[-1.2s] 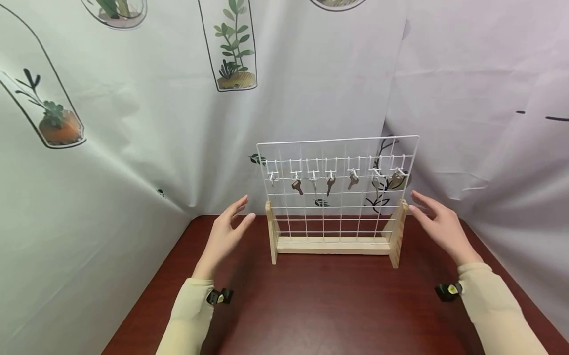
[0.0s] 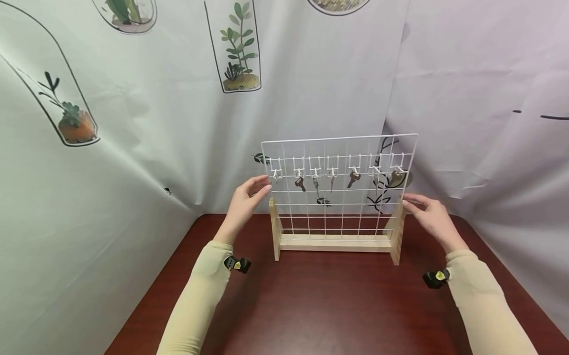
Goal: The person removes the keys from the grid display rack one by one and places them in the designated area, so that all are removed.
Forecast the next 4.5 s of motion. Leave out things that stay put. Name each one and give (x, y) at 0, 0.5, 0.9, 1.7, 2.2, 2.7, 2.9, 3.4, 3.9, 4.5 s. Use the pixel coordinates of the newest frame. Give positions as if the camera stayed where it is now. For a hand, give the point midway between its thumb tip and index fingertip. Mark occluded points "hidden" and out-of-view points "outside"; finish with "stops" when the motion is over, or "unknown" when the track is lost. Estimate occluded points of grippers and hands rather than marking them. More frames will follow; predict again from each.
silver key with small ring: (276, 179) (275, 180) (276, 180) (275, 182) (277, 184) (278, 189) (279, 190) (277, 192) (271, 191) (269, 193)

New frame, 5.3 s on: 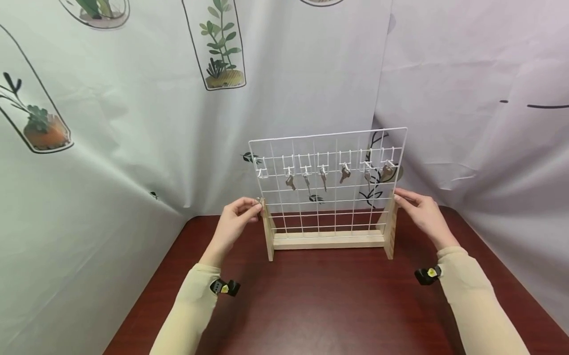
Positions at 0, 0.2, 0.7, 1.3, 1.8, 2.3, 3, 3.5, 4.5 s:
silver key with small ring: (263, 209) (264, 226) (260, 250) (258, 260) (256, 265) (257, 267) (257, 269) (257, 269) (256, 276)
left hand: (256, 208) (257, 223) (254, 246) (253, 256) (252, 262) (254, 265) (252, 267) (252, 267) (251, 274)

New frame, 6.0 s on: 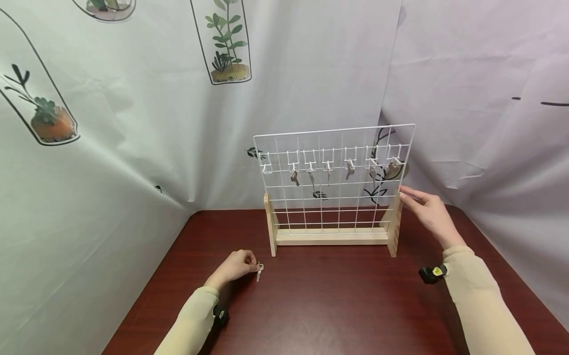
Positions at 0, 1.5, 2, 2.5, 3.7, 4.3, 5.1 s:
left hand: (251, 271) (255, 271) (251, 263) (257, 242) (283, 193) (288, 177) (290, 174)

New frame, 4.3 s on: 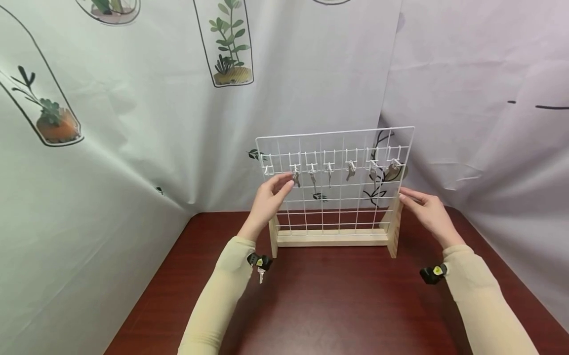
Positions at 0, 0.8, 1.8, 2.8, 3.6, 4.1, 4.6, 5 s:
silver key with small ring: (296, 179) (298, 180) (299, 183) (283, 198) (275, 215) (273, 232) (275, 248) (276, 258)
left hand: (290, 179) (292, 175) (291, 176) (278, 190) (269, 208) (268, 224) (270, 242) (272, 251)

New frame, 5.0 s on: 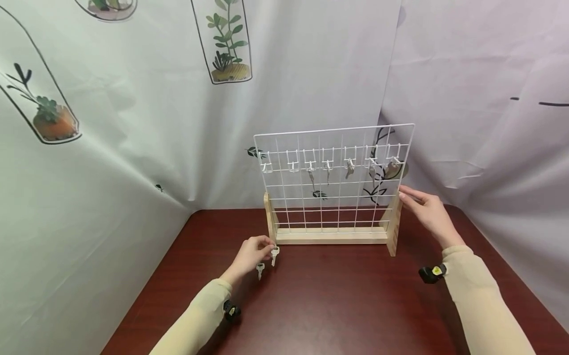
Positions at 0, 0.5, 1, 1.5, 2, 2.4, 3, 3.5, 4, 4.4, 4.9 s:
silver key with small ring: (275, 255) (277, 264) (276, 265) (279, 266) (279, 265) (279, 266) (274, 268) (273, 269) (274, 274) stops
left hand: (271, 249) (272, 259) (272, 262) (271, 262) (275, 261) (275, 266) (269, 268) (269, 270) (269, 275) stops

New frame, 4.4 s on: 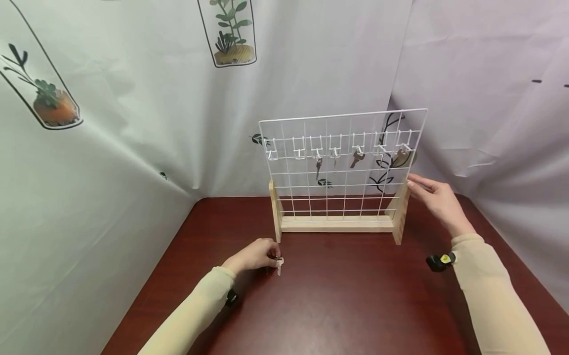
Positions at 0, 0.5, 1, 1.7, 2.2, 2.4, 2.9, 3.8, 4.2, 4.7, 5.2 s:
left hand: (274, 265) (276, 265) (272, 268) (266, 267) (266, 256) (268, 245) (279, 214) (311, 172) (317, 167) stops

